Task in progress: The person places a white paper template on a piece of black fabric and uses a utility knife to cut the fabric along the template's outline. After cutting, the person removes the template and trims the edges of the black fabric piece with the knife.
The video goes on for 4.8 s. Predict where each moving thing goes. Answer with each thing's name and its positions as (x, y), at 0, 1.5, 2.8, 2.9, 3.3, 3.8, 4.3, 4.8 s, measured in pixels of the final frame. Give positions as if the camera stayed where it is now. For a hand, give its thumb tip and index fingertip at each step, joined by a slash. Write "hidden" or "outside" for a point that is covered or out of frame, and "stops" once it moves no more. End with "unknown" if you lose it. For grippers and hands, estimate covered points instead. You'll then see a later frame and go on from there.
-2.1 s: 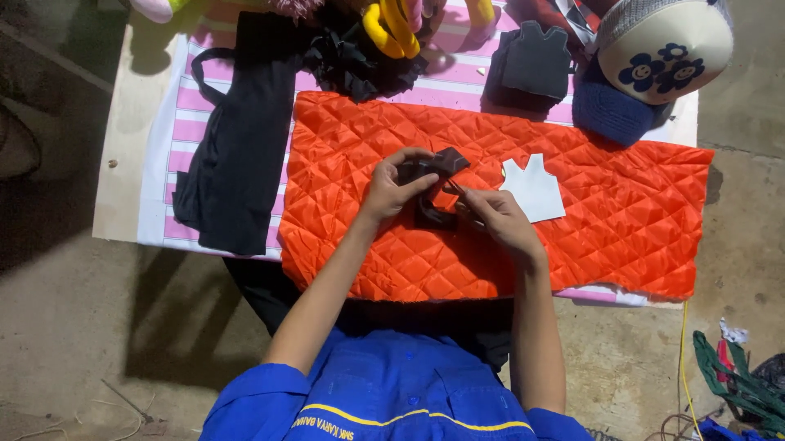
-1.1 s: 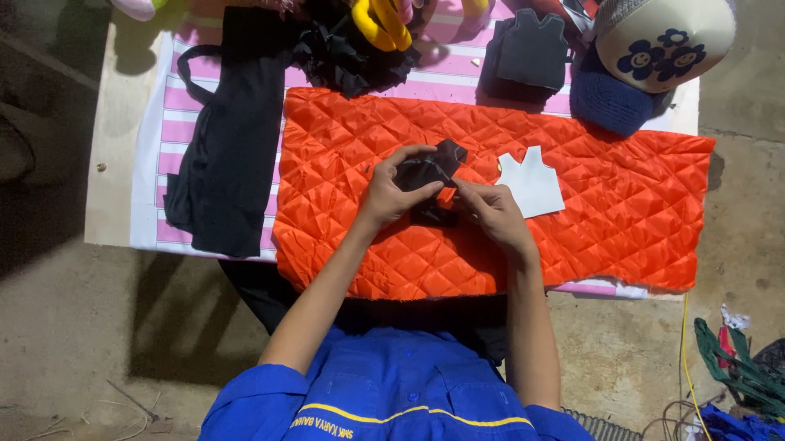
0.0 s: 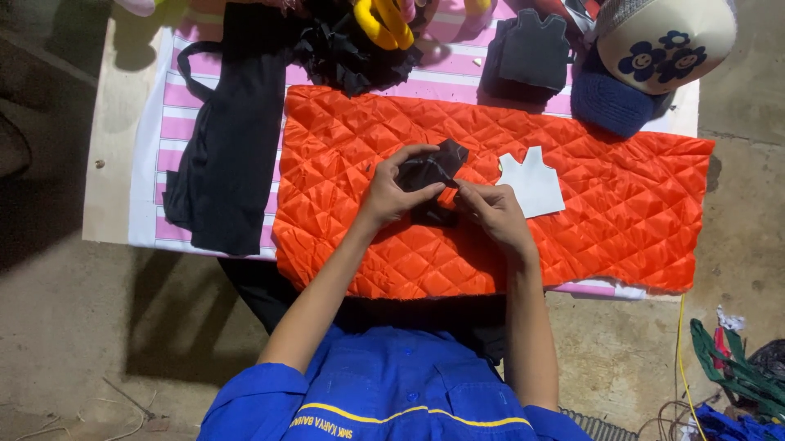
left hand: (447, 189)/(438, 145) (450, 200)/(445, 151) (438, 179)/(440, 151) (440, 181)/(441, 151) (441, 186)/(442, 152) (440, 189)/(444, 155) stops

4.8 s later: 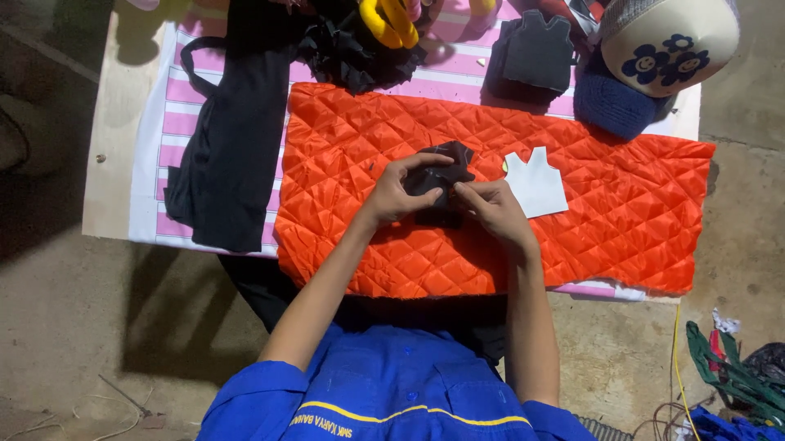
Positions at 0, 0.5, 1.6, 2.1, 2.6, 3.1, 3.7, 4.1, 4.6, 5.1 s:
left hand: (444, 194)/(451, 159) (444, 198)/(454, 160) (438, 177)/(441, 135) (431, 163)/(438, 146) (432, 163)/(434, 145) (443, 182)/(443, 150) (443, 193)/(450, 160) stops
right hand: (459, 193)/(446, 199) (458, 192)/(445, 199) (461, 185)/(447, 186) (469, 186)/(457, 183) (465, 186)/(453, 177) (464, 190)/(450, 184) (457, 194)/(441, 196) (458, 192)/(442, 193) stops

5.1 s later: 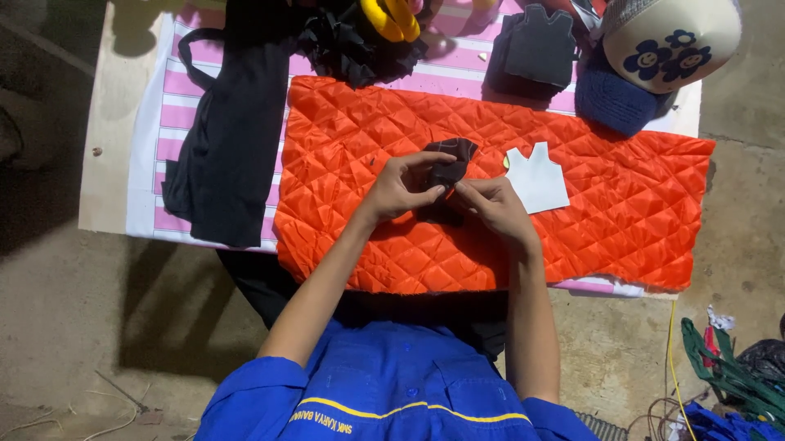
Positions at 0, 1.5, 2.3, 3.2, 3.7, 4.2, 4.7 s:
thread snips with black blades: (459, 186) (473, 182) (497, 144) (476, 158) (484, 152) (486, 150) (490, 148)
left hand: (444, 190)/(452, 154) (425, 173)/(439, 132) (421, 156)/(443, 151) (451, 173)/(448, 142) (450, 177)/(448, 169) (443, 164)/(444, 141) (448, 171)/(450, 134)
right hand: (456, 190)/(442, 186) (447, 185)/(452, 175) (463, 151)/(470, 147) (443, 170)/(452, 160) (447, 170)/(457, 155) (452, 164)/(460, 148) (459, 162)/(466, 143)

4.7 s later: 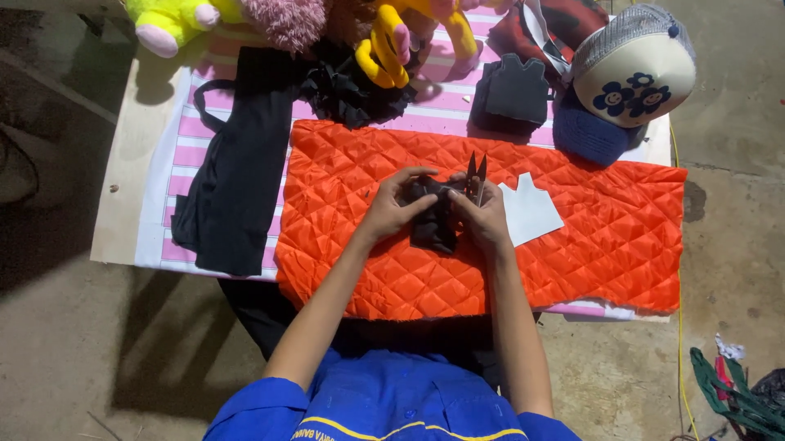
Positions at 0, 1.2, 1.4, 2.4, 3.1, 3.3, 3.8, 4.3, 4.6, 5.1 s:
small black fabric piece: (432, 201) (430, 196) (430, 193) (409, 176) stops
thread snips with black blades: (476, 179) (476, 177) (476, 177) (444, 195) stops
left hand: (437, 200)/(437, 167) (437, 200)/(444, 185) (430, 207)/(442, 200) (431, 192)/(422, 161) (433, 196)/(426, 162) stops
right hand: (447, 192)/(453, 175) (444, 191)/(452, 178) (446, 189)/(452, 179) (446, 195)/(438, 216) (446, 203)/(433, 197) stops

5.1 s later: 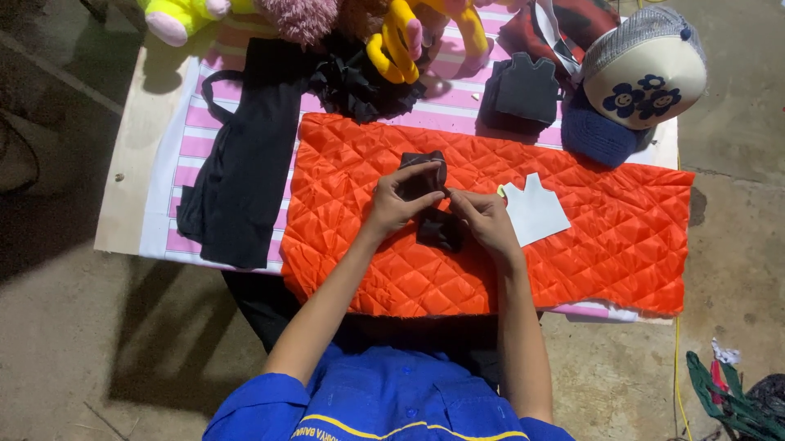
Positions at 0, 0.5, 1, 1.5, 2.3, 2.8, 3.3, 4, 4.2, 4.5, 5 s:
right hand: (454, 200)/(443, 195) (453, 199)/(442, 194) (453, 196)/(443, 189) (454, 198)/(445, 190) (447, 190)/(434, 191) (447, 187)/(432, 188) (447, 190)/(440, 179) stops

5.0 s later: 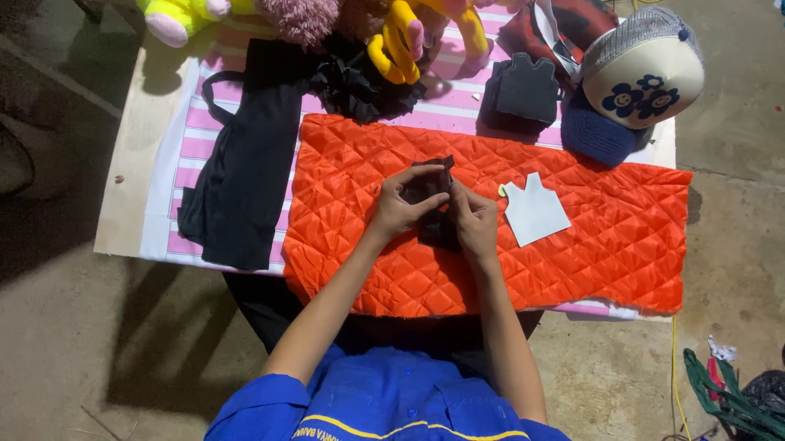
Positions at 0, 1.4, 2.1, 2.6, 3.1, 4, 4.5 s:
small black fabric piece: (429, 183) (435, 192) stops
thread snips with black blades: (453, 187) (461, 198) (461, 199) (460, 199) (459, 199) (458, 195) (479, 192)
left hand: (454, 198)/(446, 165) (451, 199)/(450, 174) (448, 202)/(450, 176) (451, 205)/(451, 174) (451, 205)/(452, 173) (440, 188)/(447, 164) (446, 200)/(451, 162)
right hand: (455, 189)/(446, 180) (457, 196)/(442, 199) (455, 198)/(441, 195) (456, 199)/(443, 197) (458, 199)/(445, 196) (455, 191)/(444, 209) (452, 193)/(455, 185)

